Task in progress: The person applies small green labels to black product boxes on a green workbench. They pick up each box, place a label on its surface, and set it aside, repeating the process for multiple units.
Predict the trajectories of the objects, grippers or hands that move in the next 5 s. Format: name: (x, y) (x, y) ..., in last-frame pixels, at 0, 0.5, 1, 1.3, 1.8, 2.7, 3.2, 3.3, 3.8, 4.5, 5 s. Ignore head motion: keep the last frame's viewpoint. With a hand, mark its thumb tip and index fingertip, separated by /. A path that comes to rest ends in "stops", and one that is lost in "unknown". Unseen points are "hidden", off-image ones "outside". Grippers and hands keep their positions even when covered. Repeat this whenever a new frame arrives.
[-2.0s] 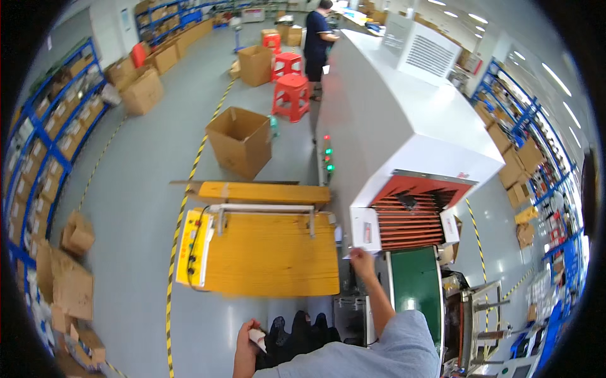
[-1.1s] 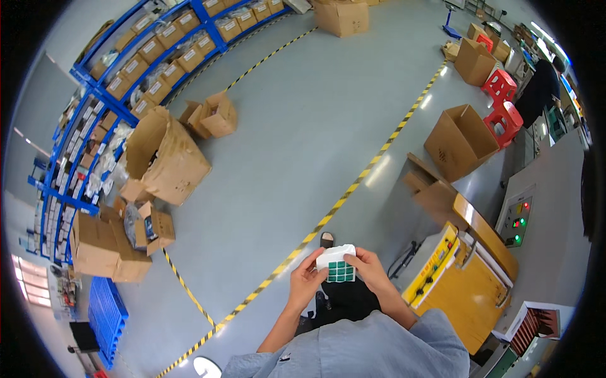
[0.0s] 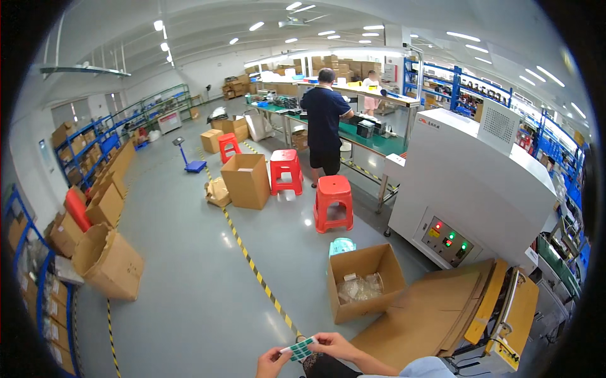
sheet of green labels: (301, 350) (241, 241) (251, 175) (241, 164) (195, 160) (184, 140) (208, 127) (213, 125) (242, 119) (279, 110) (292, 116)
left hand: (286, 354)/(287, 351) (234, 247)/(237, 247) (246, 176)/(248, 179) (236, 165)/(237, 167) (192, 161)/(193, 163) (181, 141)/(182, 142) (207, 127)/(207, 128) (212, 125)/(213, 126) (241, 117)/(242, 119) (279, 109)/(280, 111) (287, 121)/(283, 121)
right hand: (311, 346)/(305, 344) (246, 235)/(245, 236) (255, 173)/(254, 175) (244, 163)/(244, 164) (197, 158)/(196, 160) (185, 136)/(186, 139) (209, 125)/(209, 127) (214, 125)/(215, 126) (242, 118)/(243, 119) (280, 110)/(281, 110) (294, 115)/(294, 116)

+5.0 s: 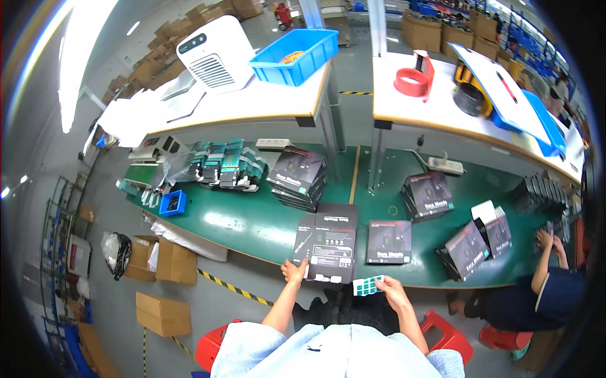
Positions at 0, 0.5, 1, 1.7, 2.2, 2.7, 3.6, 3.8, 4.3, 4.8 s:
sheet of green labels: (367, 285) (344, 270) (324, 275) (391, 275) (406, 285) (379, 287) (353, 298) (360, 286) (400, 270) (389, 272)
stack of flat black cartons: (327, 244) (329, 245) (319, 249) (328, 254) (331, 250) (338, 249) (308, 265) (303, 261) (322, 253) (317, 251)
left hand: (309, 261)/(288, 258) (311, 268)/(299, 264) (292, 274)/(290, 271) (306, 278)/(305, 277) (311, 277)/(302, 277) (364, 290)/(361, 279) (293, 292)/(288, 289) (299, 298)/(287, 288) (354, 271)/(343, 263) (370, 252)/(358, 240)
right hand: (376, 282)/(373, 280) (350, 266)/(348, 265) (330, 270)/(328, 269) (400, 275)/(397, 274) (413, 282)/(409, 281) (387, 282)/(384, 281) (359, 291)/(357, 287) (366, 281)/(363, 278) (408, 267)/(406, 265) (399, 269)/(396, 266)

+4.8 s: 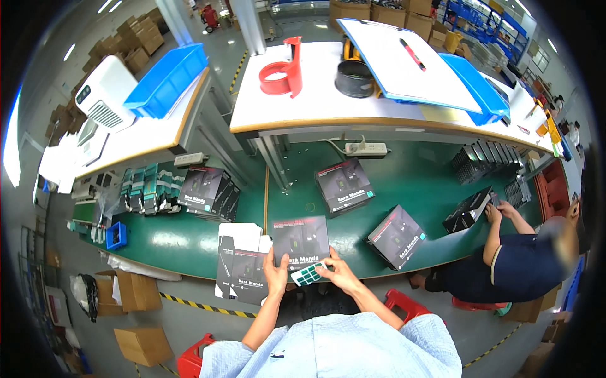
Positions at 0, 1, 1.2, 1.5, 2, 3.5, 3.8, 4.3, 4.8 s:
sheet of green labels: (308, 275) (361, 162) (368, 168) (363, 153) (358, 154) (211, 208) (177, 261) (227, 216) (171, 269)
black product box: (301, 240) (337, 163) (336, 167) (336, 155) (331, 156) (318, 245) stops
black product box: (345, 185) (345, 185) (345, 185) (346, 183) (342, 183) (296, 251) stops
black product box: hidden hidden hidden (345, 194) (342, 194) (303, 257) stops
black product box: (201, 189) (201, 189) (201, 189) (201, 189) (201, 189) (205, 187) (175, 232) (180, 244) hidden
black product box: hidden hidden hidden hidden hidden hidden (215, 197) (215, 197) (174, 242)
left hand: (287, 256)/(274, 246) (331, 179)/(317, 180) (328, 182)/(315, 188) (328, 165)/(335, 169) (321, 166)/(325, 171) (195, 193)/(193, 191) (166, 243)/(165, 238) (191, 209)/(183, 203) (158, 252)/(158, 246)
right hand: (317, 271)/(316, 268) (370, 154)/(364, 151) (373, 164)/(365, 164) (367, 156)/(360, 153) (365, 154)/(357, 152) (216, 199)/(218, 192) (181, 253)/(183, 247) (229, 211)/(235, 204) (175, 262)/(178, 262)

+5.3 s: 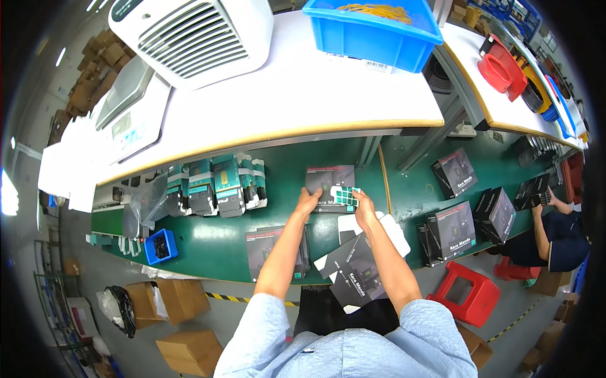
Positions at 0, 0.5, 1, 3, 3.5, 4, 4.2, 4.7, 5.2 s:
sheet of green labels: (345, 196) (291, 266) (316, 270) (382, 191) (336, 189) (358, 188) (367, 184) (280, 220) (297, 220)
black product box: (454, 229) (454, 229) (454, 229) (358, 190) (325, 182) (342, 186) (353, 187) (259, 223) (269, 221)
black product box: (433, 236) (433, 236) (433, 236) (356, 213) (319, 208) (333, 214) (340, 215) (263, 248) (263, 246)
black product box: (329, 188) (272, 228) (267, 250) (275, 242) stops
left hand: (316, 191)/(300, 186) (255, 241)/(240, 228) (238, 262)/(230, 256) (346, 200)/(323, 194) (303, 195)/(293, 190) (312, 187)/(293, 185) (319, 178)/(299, 182) (240, 226)/(215, 219) (249, 225)/(223, 215)
right hand: (352, 191)/(351, 188) (305, 253)/(298, 237) (328, 260)/(323, 247) (394, 186)/(387, 181) (344, 183)/(337, 181) (368, 180)/(362, 179) (376, 174)/(370, 172) (292, 208)/(285, 209) (306, 210)/(299, 211)

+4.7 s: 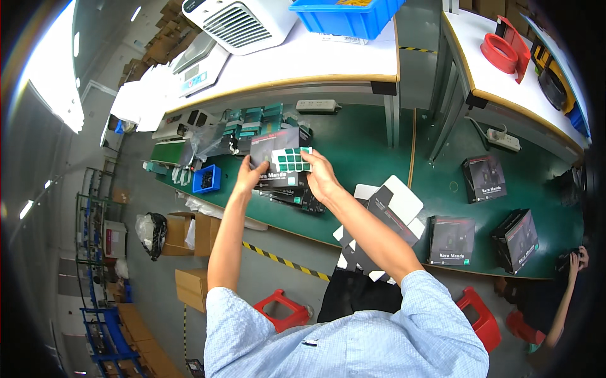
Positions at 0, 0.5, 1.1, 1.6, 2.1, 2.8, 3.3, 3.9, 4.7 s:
sheet of green labels: (292, 160) (309, 166) (471, 230) (468, 242) (456, 245) (269, 172) (434, 244) (432, 262) (418, 284)
black product box: (276, 158) (285, 160) (277, 164) (284, 170) (284, 170) hidden hidden hidden hidden
black product box: (451, 240) (451, 240) (451, 240) (453, 242) (448, 240) (265, 146) (270, 155) stops
left hand: (266, 163)/(251, 157) (274, 165)/(259, 155) (267, 169)/(256, 154) (306, 165)/(301, 155) (430, 244)/(418, 232) (241, 164)/(239, 157) (365, 260)/(371, 241) (425, 261)/(425, 252) (411, 284)/(410, 281)
right hand: (303, 152)/(298, 152) (317, 160)/(313, 160) (479, 227)/(476, 222) (475, 239)/(471, 234) (469, 242)/(466, 235) (282, 160)/(282, 159) (442, 241)/(439, 240) (441, 258)/(440, 256) (423, 279)/(422, 278)

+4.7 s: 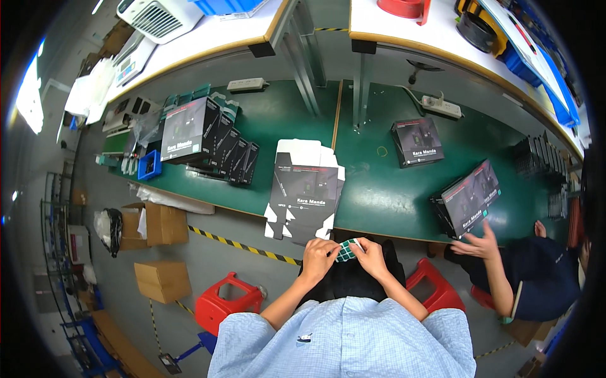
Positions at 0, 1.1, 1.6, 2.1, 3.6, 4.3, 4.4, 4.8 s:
sheet of green labels: (347, 250) (341, 261) (344, 262) (344, 262) (361, 256) (342, 256) stops
left hand: (339, 250)/(337, 247) (328, 208)/(328, 207) (328, 208)/(328, 207) (328, 207)/(327, 202) (378, 225)/(373, 209) (343, 251)/(343, 247) (345, 251)/(345, 246) (344, 249)/(348, 238)
right hand: (352, 245)/(352, 244) (351, 260)/(348, 260) (352, 261)/(351, 260) (352, 260)/(351, 259) (371, 252)/(369, 251) (350, 252)/(349, 251) (353, 252)/(352, 249) (354, 249)/(355, 247)

